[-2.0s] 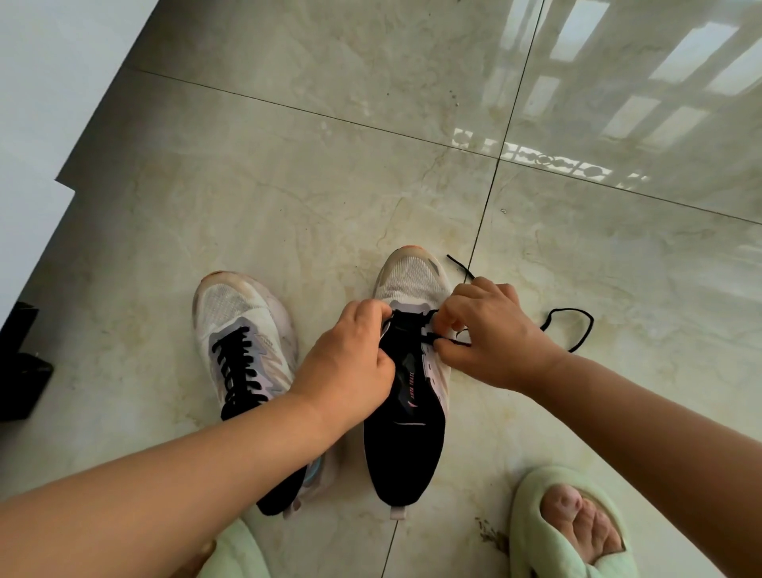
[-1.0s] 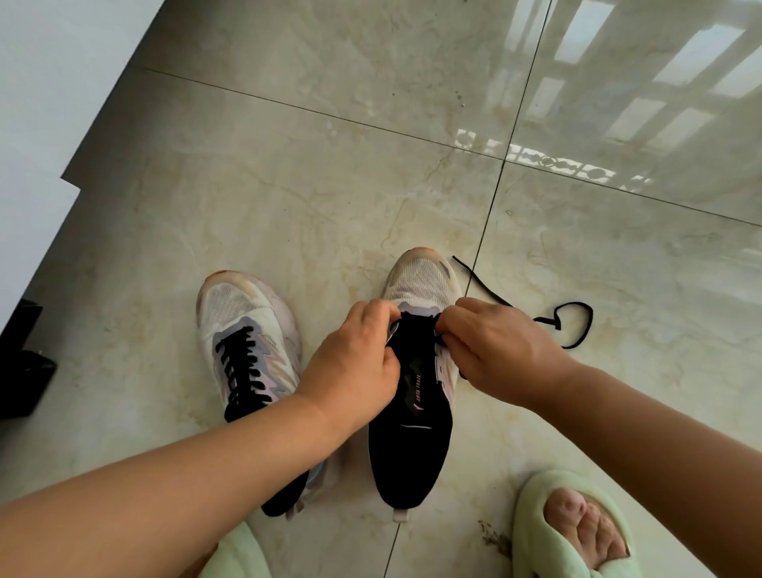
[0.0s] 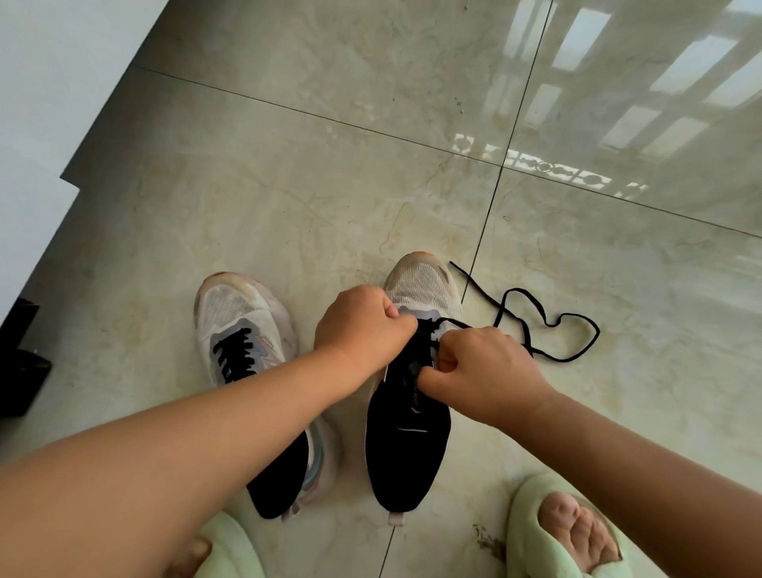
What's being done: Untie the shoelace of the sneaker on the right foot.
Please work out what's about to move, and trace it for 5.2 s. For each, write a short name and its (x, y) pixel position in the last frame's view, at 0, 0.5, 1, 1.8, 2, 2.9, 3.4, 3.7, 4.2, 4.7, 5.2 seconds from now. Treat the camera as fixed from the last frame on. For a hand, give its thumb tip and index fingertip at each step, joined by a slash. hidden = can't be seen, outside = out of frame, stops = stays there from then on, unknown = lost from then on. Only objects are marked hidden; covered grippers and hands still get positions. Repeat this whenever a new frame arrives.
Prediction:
black shoelace: (519, 318) (519, 314) (516, 314) (512, 312) (513, 311) (512, 310) (513, 311) (491, 326) (491, 327) (478, 327) (469, 326)
left hand: (401, 319)/(392, 328) (388, 324)/(389, 330) (379, 329)/(392, 325) (361, 321)/(351, 317) (370, 331)/(374, 324) (341, 298)/(343, 297) (384, 320)/(375, 328) (319, 302)/(318, 301) (380, 320)/(375, 331) (352, 315)/(355, 293) (340, 307)/(337, 314)
right hand: (423, 366)/(452, 373) (442, 358)/(462, 365) (442, 355)/(459, 361) (446, 360)/(465, 366) (444, 360)/(463, 366) (446, 361)/(466, 368) (447, 365)/(466, 372) (446, 364)/(467, 373) (445, 364)/(467, 372) (450, 365)/(469, 375) (457, 370)/(477, 379)

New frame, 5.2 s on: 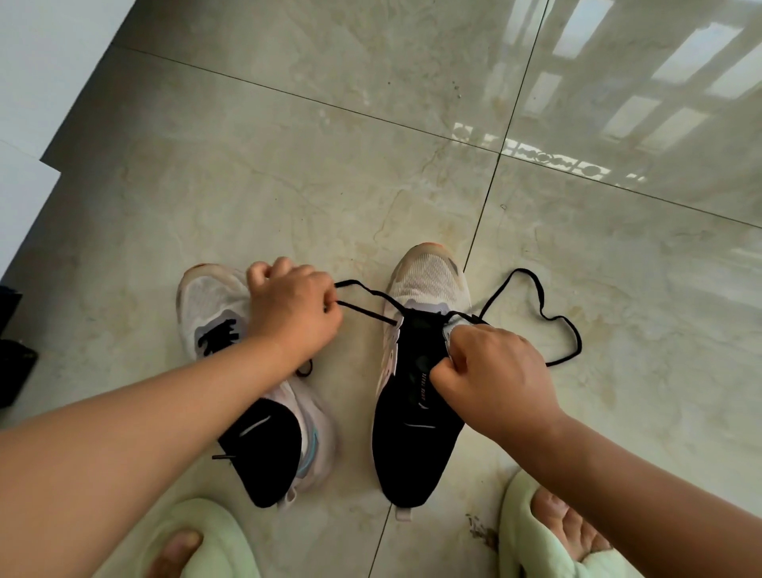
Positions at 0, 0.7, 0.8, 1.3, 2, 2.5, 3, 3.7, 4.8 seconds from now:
white and black sneaker: (419, 372) (420, 373) (420, 374) (420, 374) (415, 386) (411, 386) (409, 385) (407, 387) (403, 386)
black shoelace: (464, 317) (466, 318) (465, 318) (465, 317) (454, 325) (445, 331) (431, 326) (488, 321) (478, 352)
left hand: (333, 297)/(330, 304) (394, 322)/(394, 322) (382, 313)/(385, 310) (388, 327)/(403, 316) (418, 339)/(400, 308) (400, 323)/(400, 323) (406, 323)/(402, 313) (390, 336)/(392, 317) (403, 333)/(397, 318)
right hand: (451, 361)/(471, 370) (447, 360)/(470, 369) (448, 361)/(470, 368) (445, 358)/(467, 366) (419, 357)/(451, 372) (445, 332)/(450, 336) (420, 325)/(418, 319) (537, 293)/(541, 299) (509, 279)/(511, 278)

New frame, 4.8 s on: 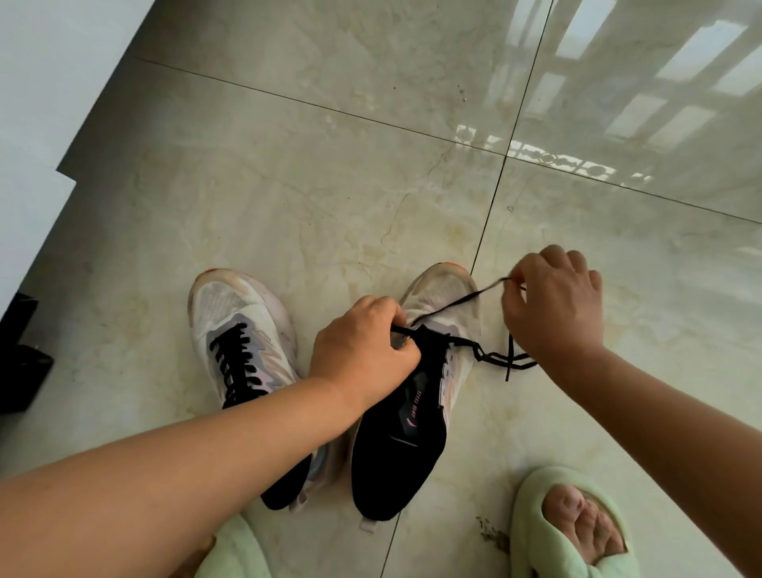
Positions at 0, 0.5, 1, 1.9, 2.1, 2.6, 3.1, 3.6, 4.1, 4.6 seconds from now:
black shoelace: (487, 354) (523, 289) (477, 347) (477, 346) (548, 300) (545, 300) (481, 344) (559, 299) (547, 302) (548, 301)
left hand: (411, 336)/(405, 320) (414, 335)/(407, 317) (411, 332)/(402, 322) (414, 335)/(428, 297) (411, 335)/(434, 304) (390, 344)/(413, 350) (406, 332)/(409, 322) (415, 335)/(407, 326) (414, 340)/(408, 323) (417, 340)/(404, 331)
right hand: (517, 281)/(519, 280) (437, 307)/(440, 306) (466, 286)/(462, 268) (470, 293)/(452, 269) (432, 310)/(436, 280) (437, 316)/(427, 307) (516, 292)/(502, 280) (445, 298)/(430, 271) (438, 284)/(428, 289) (416, 319)/(382, 291)

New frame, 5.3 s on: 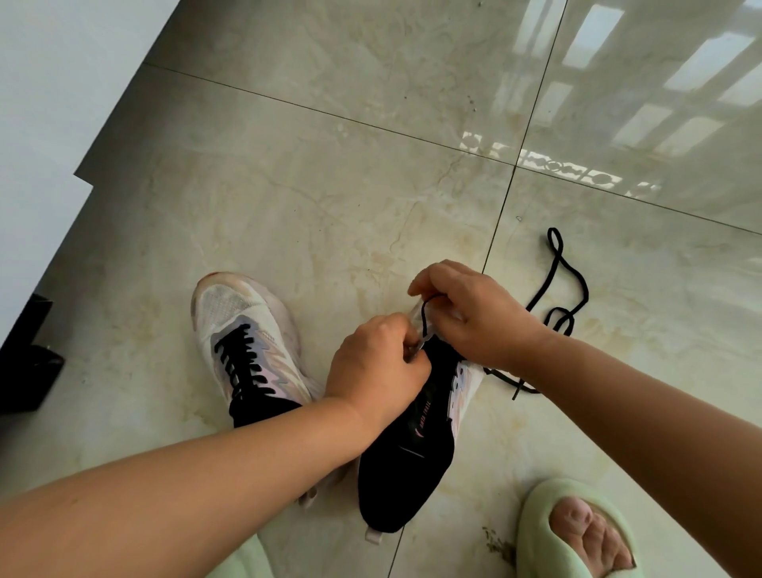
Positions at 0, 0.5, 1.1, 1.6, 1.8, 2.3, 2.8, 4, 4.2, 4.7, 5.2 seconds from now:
black shoelace: (557, 313) (557, 314) (570, 314) (554, 315) (552, 313) (549, 312) (565, 307) (536, 307) (533, 307) (530, 298) (543, 315)
left hand: (425, 343)/(418, 341) (422, 334)/(411, 346) (408, 349)/(403, 351) (408, 336)/(416, 319) (407, 337)/(431, 306) (403, 341)/(423, 343) (403, 339)/(418, 338) (396, 345)/(417, 338) stops
right hand: (438, 302)/(409, 294) (429, 315)/(416, 318) (467, 320)/(461, 309) (461, 344)/(448, 338) (473, 337)/(441, 337) (452, 337)/(468, 342) (466, 334)/(461, 304) (443, 325)/(439, 329) (440, 339)/(439, 336) (517, 323)/(526, 334) (440, 338)/(439, 335)

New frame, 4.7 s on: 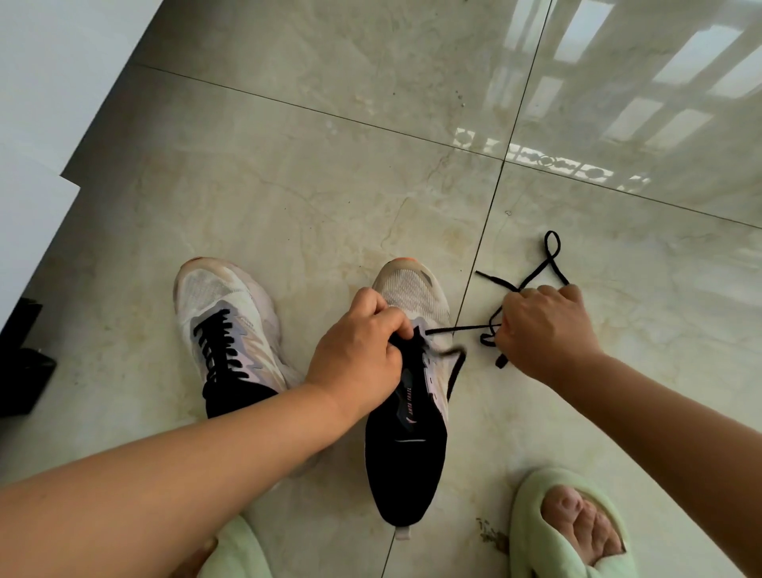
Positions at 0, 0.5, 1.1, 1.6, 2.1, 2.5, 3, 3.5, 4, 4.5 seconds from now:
black shoelace: (519, 291) (531, 308) (535, 289) (534, 306) (535, 307) (533, 290) (535, 308) stops
left hand: (384, 338)/(409, 330) (387, 338)/(407, 328) (388, 339)/(416, 326) (386, 345)/(409, 353) (386, 341)/(411, 343) (382, 342)/(415, 328) (385, 341)/(414, 324) (398, 341)/(412, 326) (428, 344)/(416, 328) (434, 344)/(422, 318)
right hand: (507, 316)/(516, 326) (430, 332)/(430, 329) (482, 322)/(485, 316) (446, 321)/(432, 328) (430, 328)/(433, 330) (498, 315)/(500, 317) (440, 327)/(444, 327) (446, 332)/(441, 320) (440, 333)/(430, 329) (441, 330)/(441, 341)

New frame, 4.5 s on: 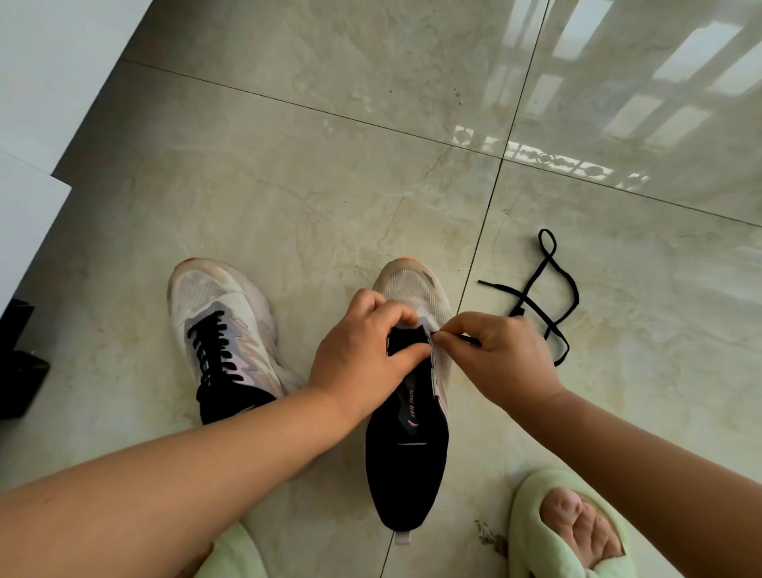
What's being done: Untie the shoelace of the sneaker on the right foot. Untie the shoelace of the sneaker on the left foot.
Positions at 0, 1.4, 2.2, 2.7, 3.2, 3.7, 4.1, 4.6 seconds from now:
white and black sneaker: (408, 392) (425, 351) (417, 350) stops
white and black sneaker: (230, 371) (241, 380) (268, 414) (269, 407) (263, 409) (261, 418) (265, 414) (268, 408)
black shoelace: (537, 306) (531, 305) (516, 308) stops
black shoelace: (212, 352) (212, 352) (212, 352) (212, 352) (212, 352) (243, 407) (251, 398) (255, 397)
left hand: (432, 346)/(420, 319) (250, 357)/(224, 321) (260, 437)/(241, 380) (264, 446)/(250, 400) (263, 435)/(253, 416) (269, 422)/(251, 435) (246, 397)/(242, 405) (240, 399)/(235, 400)
right hand: (438, 331)/(438, 343) (455, 331)/(444, 301) (243, 391)/(247, 352) (271, 372)/(289, 343) (287, 395)/(280, 375) (292, 428)/(297, 435) (279, 427)/(290, 431) (287, 410)/(298, 416)

